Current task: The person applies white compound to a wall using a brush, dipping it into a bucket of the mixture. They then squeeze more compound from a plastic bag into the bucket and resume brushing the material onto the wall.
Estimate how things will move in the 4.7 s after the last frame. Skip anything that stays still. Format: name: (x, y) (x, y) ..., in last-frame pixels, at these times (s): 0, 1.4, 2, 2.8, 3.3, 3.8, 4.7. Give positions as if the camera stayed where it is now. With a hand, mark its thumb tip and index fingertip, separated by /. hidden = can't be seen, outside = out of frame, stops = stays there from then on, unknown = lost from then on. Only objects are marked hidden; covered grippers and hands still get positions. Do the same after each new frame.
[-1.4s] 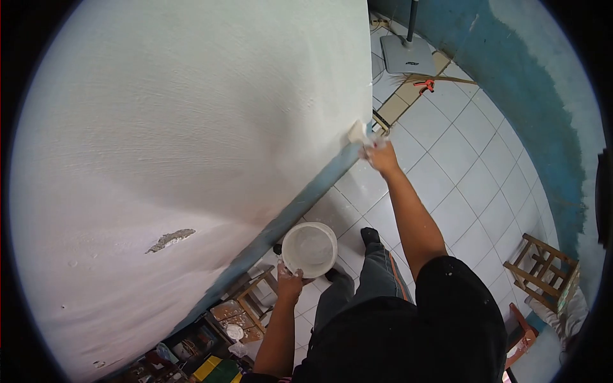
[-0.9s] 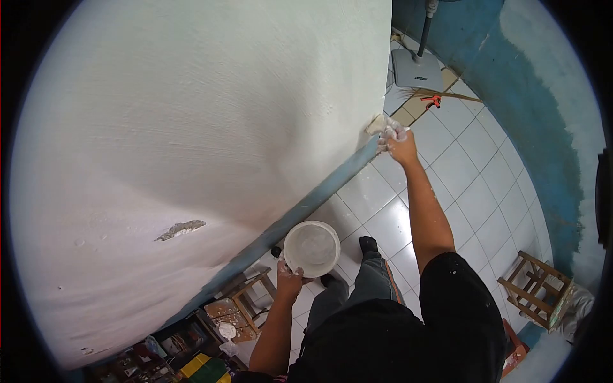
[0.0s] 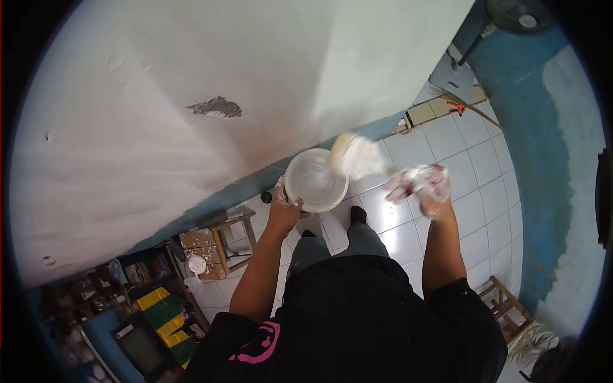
white plastic bucket: (316, 180) (204, 245) (206, 257) (216, 246) (212, 241) (219, 238) (259, 225)
wide paint brush: (362, 159) (196, 248) (200, 254) (221, 236) (215, 235) (225, 249) (326, 174)
left hand: (300, 199)/(287, 177) (195, 255)/(189, 238) (196, 263)/(190, 245) (213, 261)/(208, 247) (216, 258)/(207, 248) (219, 253)/(213, 242) (254, 242)/(248, 236)
right hand: (409, 183)/(397, 175) (207, 265)/(210, 262) (210, 268)/(214, 266) (229, 253)/(231, 248) (216, 252)/(220, 248) (242, 263)/(242, 265) (327, 183)/(327, 188)

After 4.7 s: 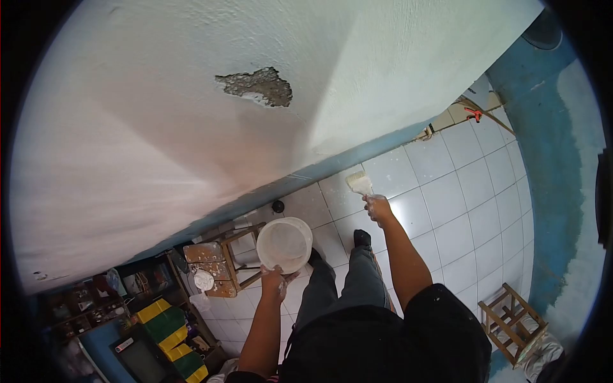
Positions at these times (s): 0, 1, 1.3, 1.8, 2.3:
white plastic bucket: (284, 245) (297, 241) (299, 240) (296, 246) (279, 254)
wide paint brush: (361, 185) (347, 183) (343, 173) (326, 195) (305, 201)
left hand: (279, 265)/(271, 257) (291, 260)/(283, 251) (294, 259)/(286, 251) (290, 265)/(282, 255) (275, 271)/(267, 263)
right hand: (363, 195)/(362, 201) (350, 193)/(353, 201) (346, 200)/(344, 197) (329, 215)/(328, 216) (309, 225)/(310, 225)

